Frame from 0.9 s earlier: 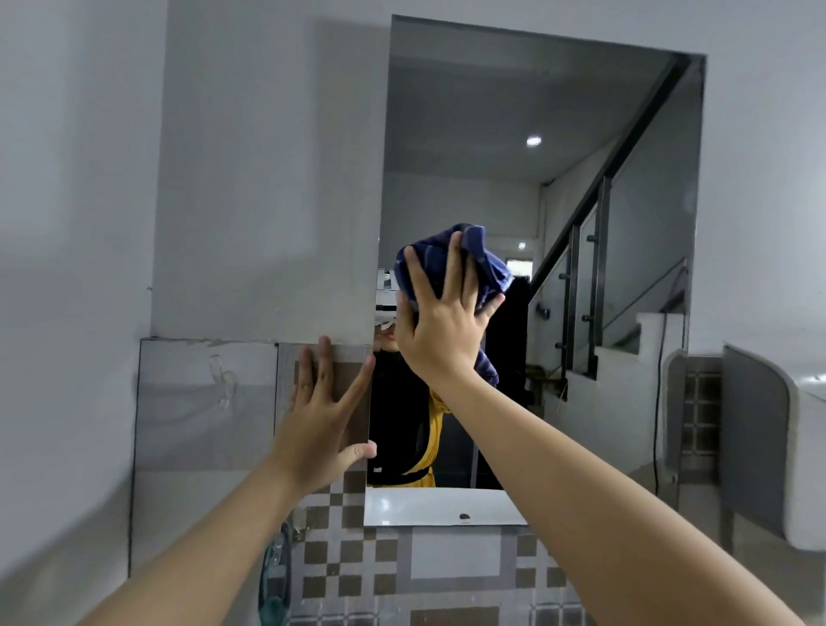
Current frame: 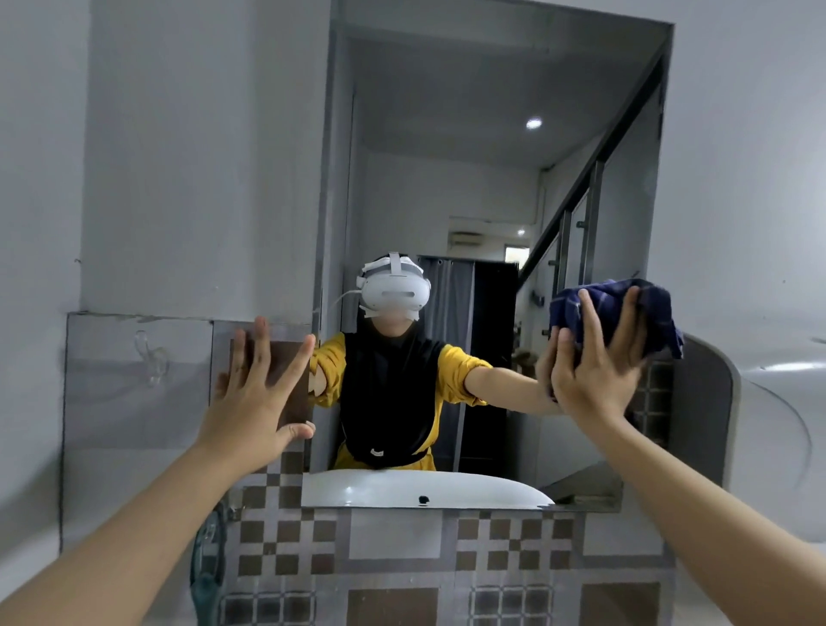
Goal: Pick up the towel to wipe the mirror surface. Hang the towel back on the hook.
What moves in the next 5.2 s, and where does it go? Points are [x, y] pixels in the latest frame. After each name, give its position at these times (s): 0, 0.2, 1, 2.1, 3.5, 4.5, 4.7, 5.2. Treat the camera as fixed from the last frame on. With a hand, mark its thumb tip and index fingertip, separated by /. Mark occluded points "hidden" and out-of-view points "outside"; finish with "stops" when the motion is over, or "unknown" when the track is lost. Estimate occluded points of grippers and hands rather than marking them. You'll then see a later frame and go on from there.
blue plaid towel: [616, 319] [582, 347] [350, 337] [573, 410] [626, 483] [230, 554] [190, 576] [128, 530]
left hand: [316, 428]/[305, 333] [319, 426]/[305, 336] [314, 478]/[300, 388] [308, 486]/[302, 390] [304, 493]/[303, 399] [221, 476]/[246, 447] [177, 499]/[202, 459] [96, 467]/[108, 415]
right hand: [567, 330]/[584, 294] [526, 342]/[555, 309] [332, 381]/[306, 348] [526, 410]/[550, 378] [578, 470]/[610, 444] [249, 502]/[235, 475] [231, 479]/[209, 469] [172, 430]/[179, 416]

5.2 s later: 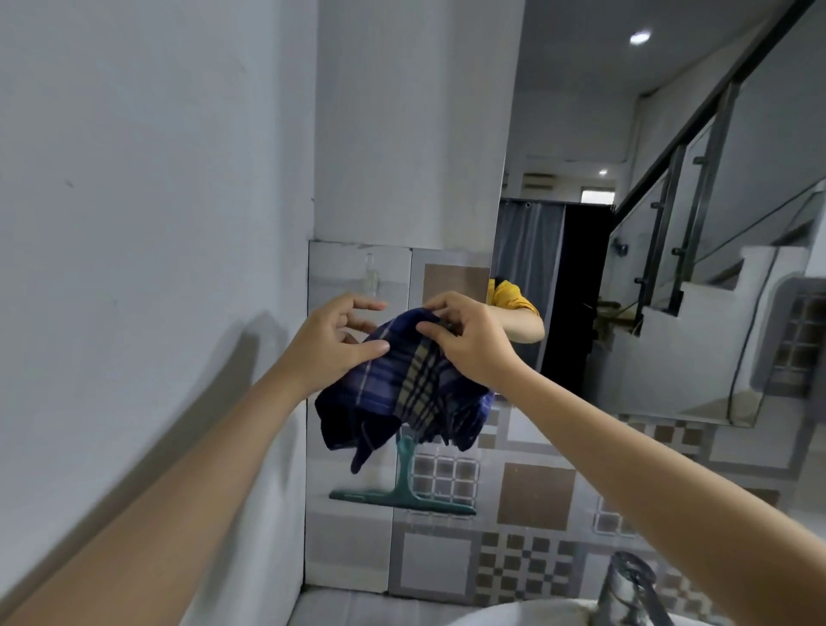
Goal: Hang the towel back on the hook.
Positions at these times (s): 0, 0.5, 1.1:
blue plaid towel: [404, 385] [409, 368] [377, 299]
left hand: [388, 341]/[386, 308] [387, 313]/[380, 288] [363, 250]/[372, 238]
right hand: [418, 323]/[420, 314] [407, 301]/[426, 281] [393, 238]/[387, 236]

